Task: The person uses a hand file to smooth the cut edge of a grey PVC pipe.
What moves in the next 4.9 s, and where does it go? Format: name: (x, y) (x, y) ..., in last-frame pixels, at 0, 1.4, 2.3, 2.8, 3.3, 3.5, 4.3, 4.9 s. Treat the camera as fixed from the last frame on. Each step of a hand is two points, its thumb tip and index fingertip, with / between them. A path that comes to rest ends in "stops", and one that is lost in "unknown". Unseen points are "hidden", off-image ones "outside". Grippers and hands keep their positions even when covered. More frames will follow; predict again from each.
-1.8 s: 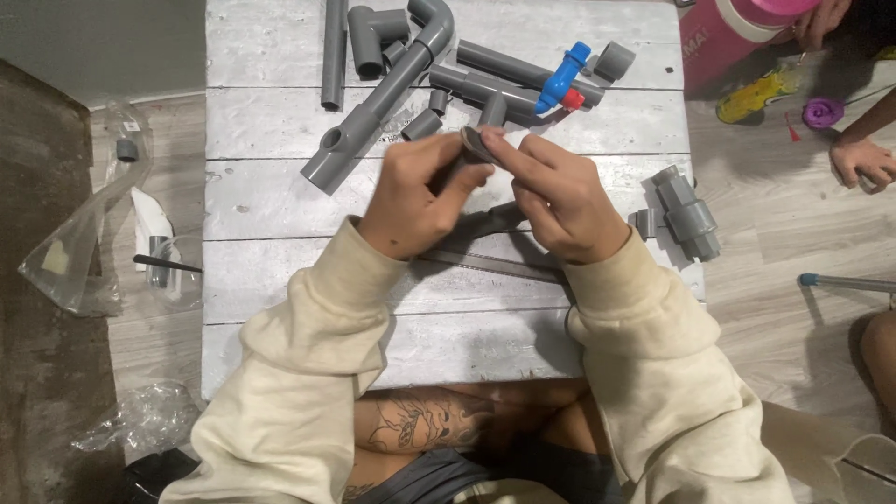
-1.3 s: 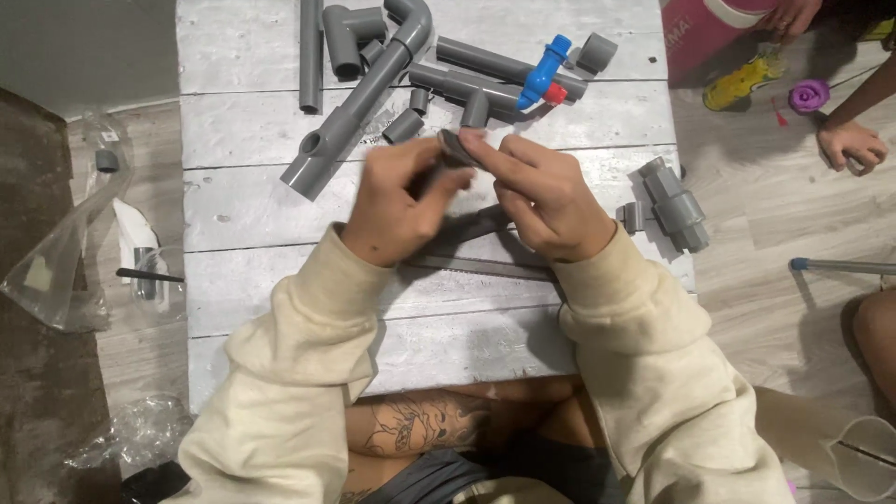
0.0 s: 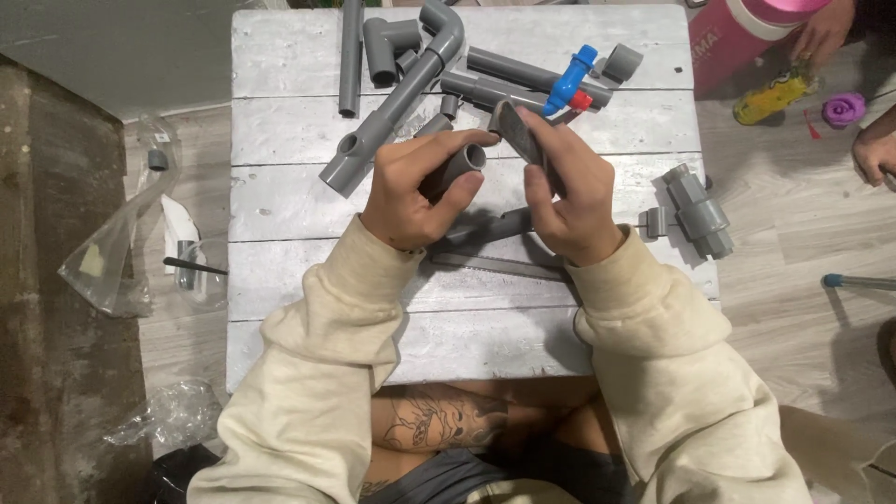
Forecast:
short grey PVC pipe: (451, 171) (444, 183) (429, 168) (429, 167) (437, 158) (439, 171) (459, 182) (450, 177)
flat dark hand file: (529, 146) (489, 172) (489, 168) (487, 166) (486, 172) (485, 176) (488, 179) (501, 157)
left hand: (481, 173)/(489, 134) (488, 174)/(493, 149) (470, 157)/(478, 125) (468, 155)/(481, 124) (457, 154)/(482, 114) (477, 169)/(492, 125) (480, 176)/(499, 143) (483, 176)/(480, 170)
right hand: (536, 164)/(527, 107) (502, 182)/(476, 155) (519, 183)/(484, 149) (519, 181)/(483, 145) (516, 194)/(476, 156) (515, 197)/(475, 162) (519, 196)/(477, 166) (539, 177)/(494, 153)

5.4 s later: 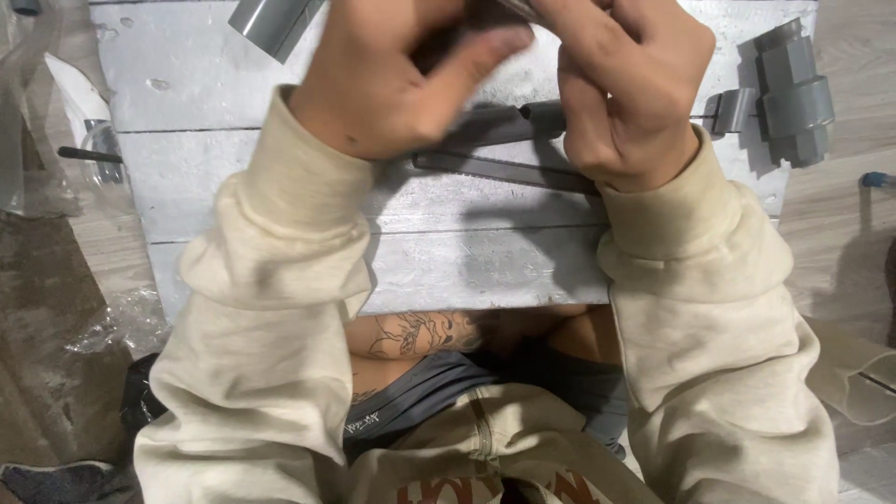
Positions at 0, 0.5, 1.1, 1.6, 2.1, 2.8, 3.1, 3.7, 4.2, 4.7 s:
short grey PVC pipe: (445, 42) (435, 35) (410, 45) (418, 23) (414, 50) (401, 42) (404, 49) (438, 55) (447, 59) (427, 62)
flat dark hand file: (524, 10) outside (504, 37) (551, 2) (507, 37) (494, 37) (497, 46) (508, 46) (499, 60) (508, 48)
left hand: (508, 47)/(509, 29) (510, 24)/outside (461, 34)/outside (458, 25)/outside (483, 41)/outside (467, 24)/outside (459, 36)/(493, 19) (469, 54)/outside (484, 56)/outside (476, 53)/outside
right hand: (602, 50)/outside (582, 40)/outside (546, 65)/outside (564, 48)/outside (552, 60)/outside (533, 71)/outside (538, 69)/outside (540, 77)/(487, 18) (534, 82)/(481, 19) (543, 66)/outside

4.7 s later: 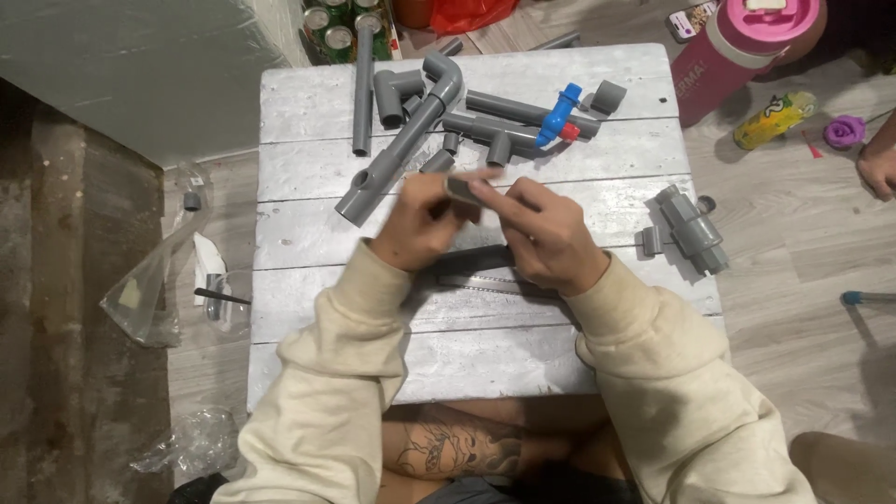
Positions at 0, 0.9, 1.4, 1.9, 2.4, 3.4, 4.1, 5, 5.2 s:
short grey PVC pipe: (445, 209) (443, 204) (450, 207) (452, 216) (455, 206) (428, 199) (404, 167) (441, 184) (443, 188)
flat dark hand file: (487, 199) (496, 194) (497, 195) (493, 198) (547, 213) (530, 226) (561, 183) (563, 168) (561, 173)
left hand: (473, 204)/(498, 178) (479, 197)/(497, 169) (488, 206)/(506, 176) (490, 215)/(507, 188) (474, 208)/(488, 170) (486, 194)/(509, 173) (464, 168)/(486, 161) (464, 177)/(491, 150) (469, 185)/(493, 157)
right hand: (510, 209)/(476, 174) (522, 203)/(487, 170) (523, 205)/(489, 173) (520, 213)/(483, 180) (527, 219)/(515, 171) (509, 247)/(502, 217) (567, 198)/(494, 179) (510, 212)/(525, 220) (515, 202)/(522, 211)

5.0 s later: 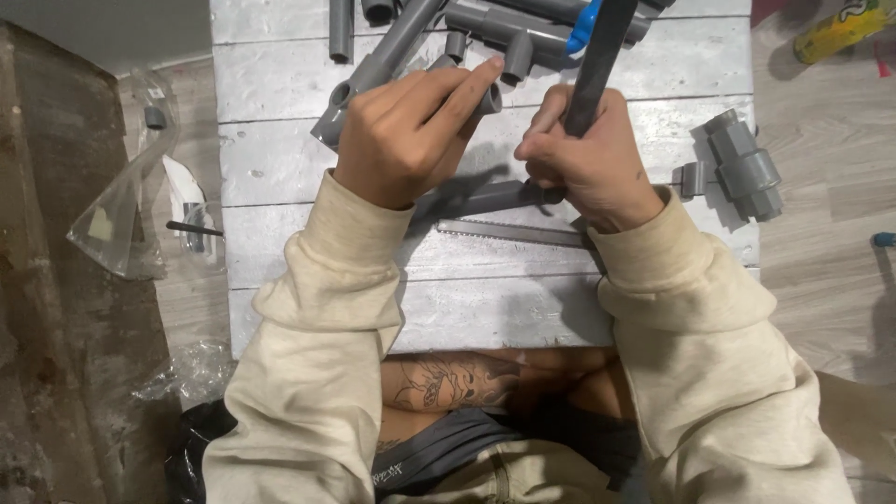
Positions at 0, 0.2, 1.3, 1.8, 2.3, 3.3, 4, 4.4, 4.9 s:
short grey PVC pipe: (427, 104) (431, 109) (438, 147) (450, 138) (429, 116) (448, 133) (422, 129) stops
flat dark hand file: (591, 81) (587, 87) (571, 104) (500, 127) (494, 111) (563, 148) (570, 126) (585, 121) (562, 121)
left hand: (458, 93)/(497, 55) (464, 103)/(499, 65) (493, 150)/(491, 106) (488, 134)/(482, 119) (471, 113)/(474, 74) (490, 129)/(497, 101) (494, 123)/(505, 98) (490, 121)/(503, 88) (485, 124)/(501, 92)
right hand: (516, 141)/(535, 151) (523, 126)/(531, 139) (542, 92)/(525, 96) (514, 148)/(481, 89) (513, 140)/(482, 94) (507, 145)/(513, 120) (502, 137)/(510, 124) (528, 114)/(520, 109) (504, 134)/(513, 127)

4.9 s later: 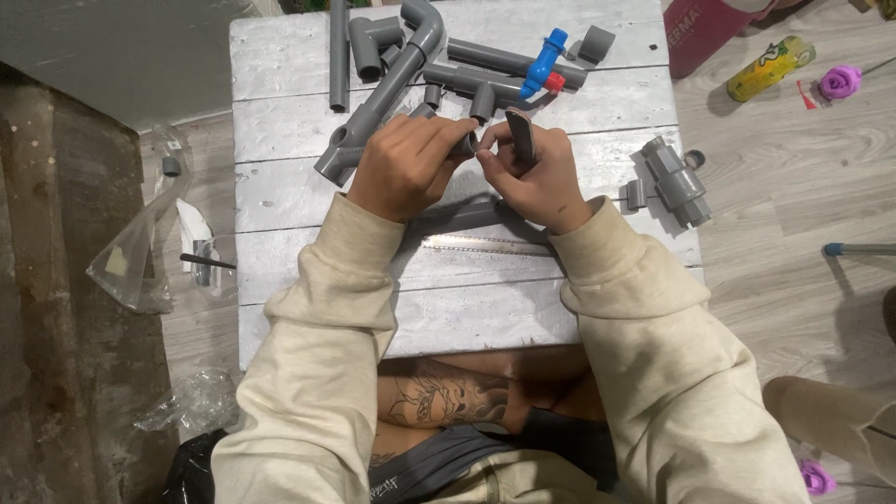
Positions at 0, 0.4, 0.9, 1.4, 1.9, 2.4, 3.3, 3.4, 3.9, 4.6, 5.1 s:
short grey PVC pipe: (417, 150) (416, 152) (414, 151) (430, 163) (444, 165) (437, 156) (421, 155) (430, 161) (404, 141) (403, 137) (424, 153)
flat dark hand file: (522, 144) (523, 143) (520, 139) (520, 146) (525, 150) (484, 148) (473, 148) (474, 154) (464, 140) (466, 135) (464, 142)
left hand: (463, 148)/(470, 120) (463, 149)/(468, 120) (469, 152)/(474, 123) (469, 164)/(471, 135) (475, 174)/(474, 133) (465, 159)/(462, 128) (454, 148)/(463, 123) (462, 155)/(464, 152) (438, 133)/(450, 130) (441, 128)/(450, 121) (460, 150)/(462, 148)
right hand: (478, 157)/(485, 151) (484, 150)/(484, 142) (479, 152)/(482, 148) (480, 157)/(486, 152) (484, 161)/(489, 149) (487, 168)/(484, 98) (485, 170)/(465, 136) (483, 172)/(462, 137) (478, 168)/(455, 128) stops

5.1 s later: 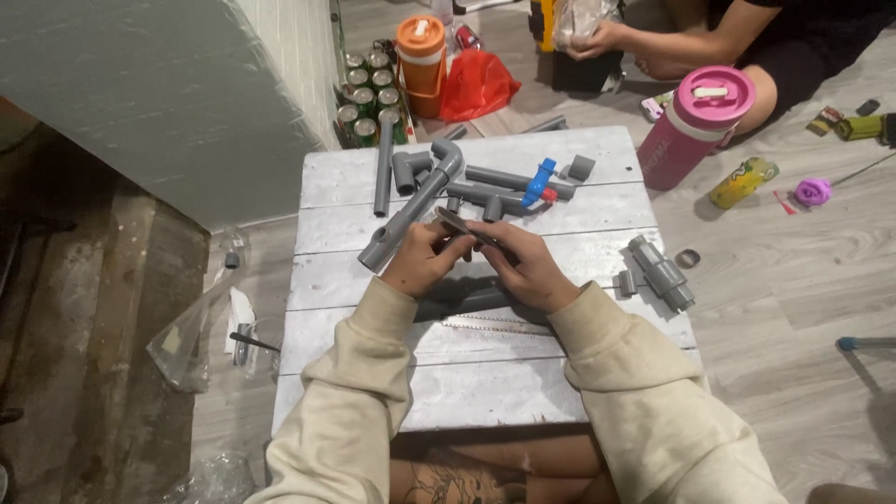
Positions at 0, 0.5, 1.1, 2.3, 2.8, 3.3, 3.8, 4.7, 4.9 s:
short grey PVC pipe: (441, 244) (425, 235) (441, 242) (432, 236) (431, 239) (431, 236) (425, 236) (419, 233) (418, 238)
flat dark hand file: (472, 234) (471, 231) (469, 230) (469, 232) (466, 233) (467, 229) (461, 230) (458, 226) (455, 227)
left hand: (470, 241)/(472, 240) (453, 229)/(462, 226) (469, 239)/(474, 235) (460, 236)/(461, 241) (459, 237)/(463, 243) (459, 234)/(466, 231) (454, 232)/(465, 219) (449, 227)/(461, 213) (450, 235)/(462, 217)

